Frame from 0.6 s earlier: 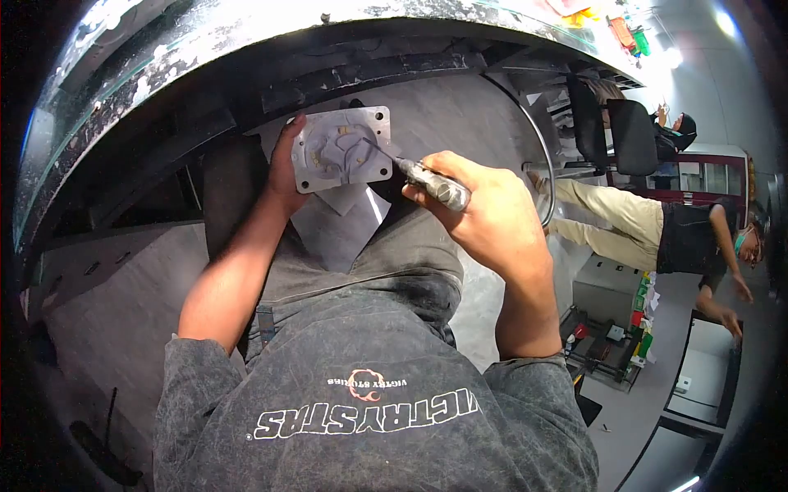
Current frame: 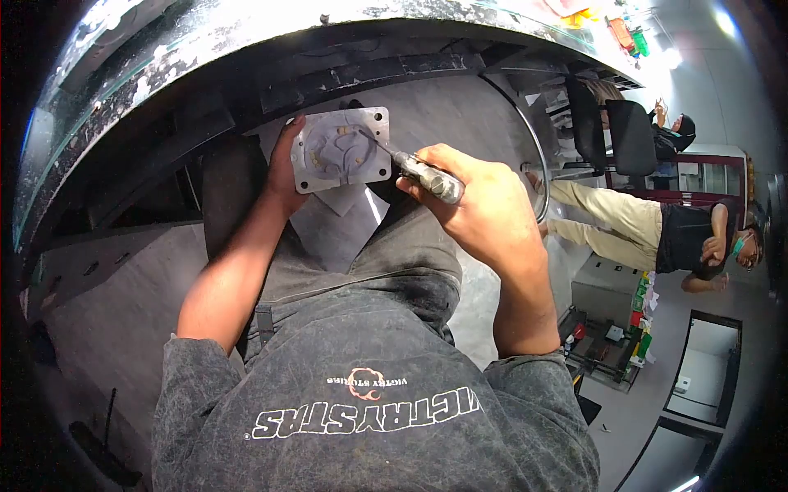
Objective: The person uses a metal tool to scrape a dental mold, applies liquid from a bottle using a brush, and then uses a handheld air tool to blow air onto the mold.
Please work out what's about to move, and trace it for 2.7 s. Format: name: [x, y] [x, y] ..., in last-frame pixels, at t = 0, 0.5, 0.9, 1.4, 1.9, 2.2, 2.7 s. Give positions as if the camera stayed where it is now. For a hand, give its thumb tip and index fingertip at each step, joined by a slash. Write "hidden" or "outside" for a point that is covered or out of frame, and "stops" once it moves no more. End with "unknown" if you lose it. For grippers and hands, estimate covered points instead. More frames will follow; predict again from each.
handheld metal air blow gun: [425, 176] [412, 177] [412, 175] [408, 169] [386, 181] [388, 183] [391, 208]
right hand: [413, 185]/[423, 163] [398, 187]/[411, 163] [398, 186]/[411, 160] [392, 180]/[405, 154] [372, 186]/[385, 160] [372, 192]/[382, 167] [393, 208]/[384, 192]

